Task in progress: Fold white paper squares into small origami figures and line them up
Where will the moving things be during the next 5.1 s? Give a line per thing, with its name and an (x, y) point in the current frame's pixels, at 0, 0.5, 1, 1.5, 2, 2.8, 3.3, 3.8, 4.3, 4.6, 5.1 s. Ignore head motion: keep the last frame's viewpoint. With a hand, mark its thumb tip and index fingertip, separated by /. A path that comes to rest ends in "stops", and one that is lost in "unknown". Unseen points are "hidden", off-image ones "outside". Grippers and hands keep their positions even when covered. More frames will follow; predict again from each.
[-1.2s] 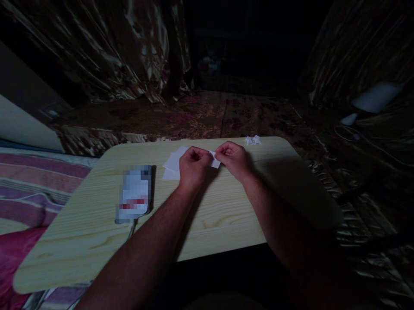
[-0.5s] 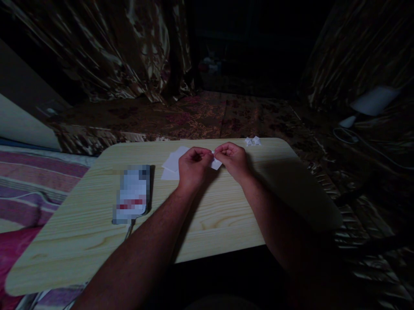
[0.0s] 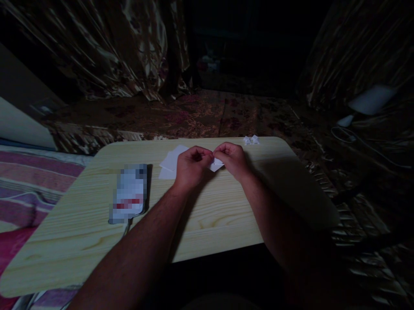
small folded white origami paper: (216, 164) (212, 157) (208, 157) (207, 157) (208, 157) (209, 157) (210, 158) (210, 159) (209, 159) (204, 156) (204, 155)

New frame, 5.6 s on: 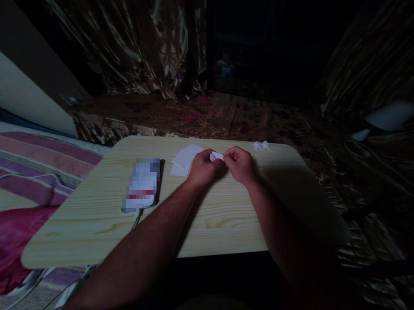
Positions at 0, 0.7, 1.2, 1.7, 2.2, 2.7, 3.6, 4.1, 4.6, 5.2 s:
left hand: (221, 161)/(219, 162) (220, 157)/(215, 149) (222, 159)/(216, 150) (225, 160)/(219, 152) (227, 161)/(223, 154) (228, 162)/(224, 154) (228, 160)/(224, 152) (223, 159)/(221, 151) (224, 159)/(222, 153) (226, 161)/(225, 154)

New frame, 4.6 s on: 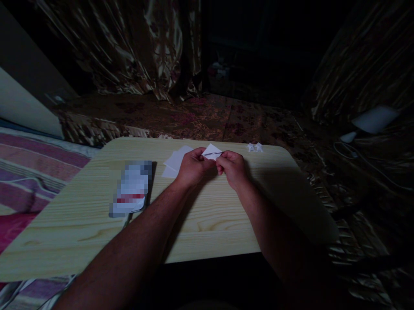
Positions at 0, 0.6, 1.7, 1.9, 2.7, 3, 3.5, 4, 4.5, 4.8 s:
left hand: (216, 161)/(215, 155) (219, 163)/(217, 156) (209, 154)/(207, 159) (209, 156)/(207, 159) (213, 162)/(209, 155) (210, 158)/(203, 156) (216, 163)/(210, 159) (216, 161)/(215, 161) stops
right hand: (218, 160)/(219, 162) (217, 159)/(219, 161) (215, 163)/(216, 158) (217, 161)/(217, 156) (221, 155)/(220, 154) (222, 154)/(225, 154) (217, 157)/(219, 156) (218, 158)/(217, 157) (219, 160)/(215, 159) (218, 160)/(215, 160)

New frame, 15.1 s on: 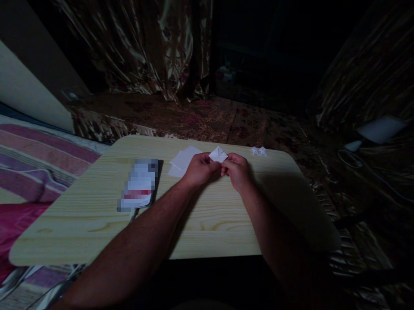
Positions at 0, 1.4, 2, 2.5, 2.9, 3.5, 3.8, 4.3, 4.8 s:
small folded white origami paper: (218, 155) (215, 163) (217, 164) (220, 166) (221, 166) (219, 168) (220, 168) stops
left hand: (222, 165)/(220, 167) (216, 156)/(216, 155) (219, 160)/(217, 157) (221, 164)/(219, 156) (221, 165)/(220, 158) stops

